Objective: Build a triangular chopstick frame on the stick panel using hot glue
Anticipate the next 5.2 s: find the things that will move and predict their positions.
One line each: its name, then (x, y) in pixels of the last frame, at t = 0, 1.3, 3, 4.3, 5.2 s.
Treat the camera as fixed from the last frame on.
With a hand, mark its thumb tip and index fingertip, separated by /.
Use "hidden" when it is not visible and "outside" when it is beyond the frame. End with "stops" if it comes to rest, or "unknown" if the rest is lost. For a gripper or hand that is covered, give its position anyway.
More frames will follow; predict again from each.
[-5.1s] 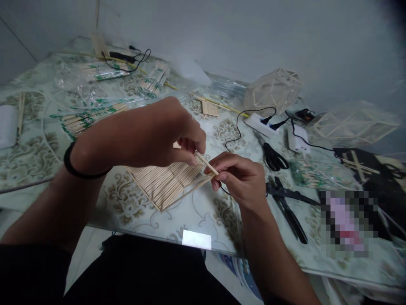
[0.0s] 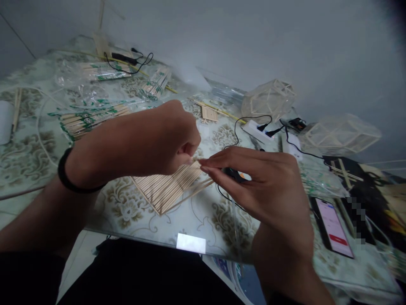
black hot glue gun: (233, 175) (233, 175) (233, 175) (257, 142) (228, 161)
stick panel with cup and triangular chopstick frame: (164, 183) (169, 179) (177, 180) (196, 160) (187, 149)
right hand: (207, 168)/(200, 175) (205, 166)/(201, 173) (281, 150)/(262, 141) (249, 148)/(251, 153) (226, 165)/(226, 165)

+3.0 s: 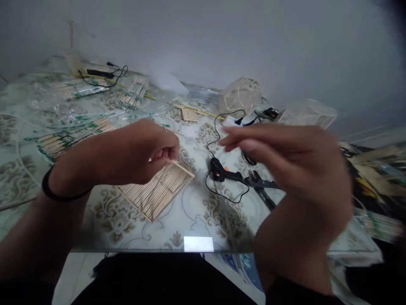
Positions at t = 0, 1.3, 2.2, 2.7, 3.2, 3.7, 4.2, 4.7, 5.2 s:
black hot glue gun: (222, 173) (231, 134) (207, 149) (205, 146) (206, 147) (205, 149) (205, 153) (208, 150) (223, 142)
stick panel with cup and triangular chopstick frame: (154, 186) (161, 174) (155, 172) (157, 169) stops
left hand: (165, 157)/(163, 165) (169, 163)/(172, 167) (163, 172)/(163, 171) (164, 173)/(167, 177) (168, 170)/(169, 171) (170, 173)/(170, 171) (170, 174)/(171, 173) (173, 174)/(174, 175) (166, 174)/(166, 173)
right hand: (236, 145)/(220, 140) (216, 146)/(222, 150) (197, 165)/(201, 164) (200, 158)/(194, 168) (198, 160)/(196, 168) (196, 164)/(192, 165) (199, 169)/(195, 167) (200, 166)/(200, 163) (211, 159)/(212, 160)

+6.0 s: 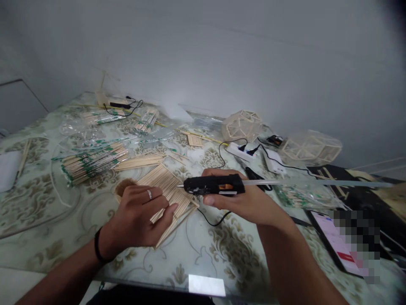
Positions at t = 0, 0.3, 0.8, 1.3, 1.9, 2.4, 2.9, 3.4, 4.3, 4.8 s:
black hot glue gun: (214, 185) (222, 183) (213, 192) (220, 199) (225, 206) (227, 207) (232, 186) (237, 197) (235, 203) (236, 206)
left hand: (174, 201)/(163, 216) (182, 201)/(158, 209) (177, 197)/(162, 209) (176, 197)/(162, 212) (174, 197)/(164, 212) (173, 196)/(164, 212) (172, 198)/(169, 204) (176, 202)/(177, 203) (175, 200)/(179, 194) (172, 199)/(177, 199)
right hand: (196, 202)/(209, 195) (200, 194)/(216, 192) (197, 198)/(213, 198) (198, 204)/(216, 202) (209, 203)/(216, 200) (217, 198)/(217, 198) (217, 188)/(226, 188) (232, 195)/(225, 202) (235, 203)/(242, 219) (240, 199)/(245, 212)

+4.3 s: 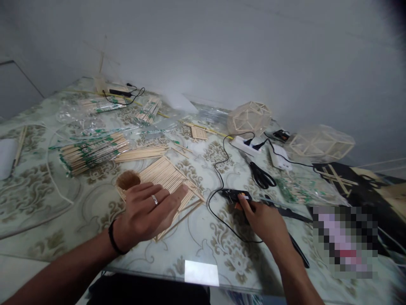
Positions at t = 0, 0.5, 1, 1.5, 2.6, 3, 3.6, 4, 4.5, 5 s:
stick panel with cup and triangular chopstick frame: (165, 182) (165, 182) (165, 182) (165, 182) (165, 182) (165, 182) (161, 197) (156, 187) (155, 182) (151, 186)
left hand: (179, 195)/(184, 189) (176, 194)/(181, 194) (168, 201)/(170, 215) (149, 266)/(147, 287) (171, 269)/(195, 269) (124, 201)/(105, 179) (137, 190)/(125, 177) (131, 173)/(124, 159) (135, 170)/(135, 156) (134, 174)/(134, 157)
right hand: (238, 198)/(243, 214) (245, 194)/(249, 207) (227, 220)/(223, 215) (210, 241)/(201, 238) (187, 269)/(183, 276) (235, 218)/(228, 238) (215, 175)/(211, 184) (221, 167)/(215, 186) (209, 172)/(207, 183) (173, 170)/(168, 169)

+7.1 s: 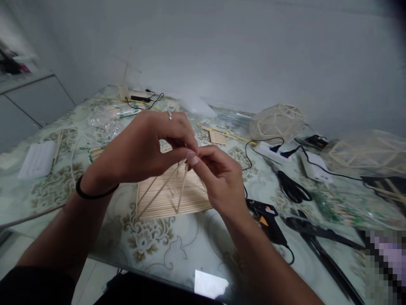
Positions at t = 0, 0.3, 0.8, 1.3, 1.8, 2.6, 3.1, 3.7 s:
stick panel with cup and triangular chopstick frame: (173, 188) (174, 197) (171, 197) (170, 199) (169, 197) (167, 202) stops
left hand: (196, 155)/(196, 159) (188, 182)/(170, 177) (184, 220)/(188, 218) (186, 214)/(191, 216) (187, 216)/(189, 223) (186, 218)/(188, 228) (190, 221)/(193, 226) (191, 219)/(192, 225)
right hand: (188, 158)/(188, 160) (187, 174)/(188, 176) (195, 222)/(192, 217) (200, 220)/(191, 219) (195, 228)/(183, 220) (201, 221)/(184, 218) (199, 214)/(185, 213) (196, 215)/(193, 219)

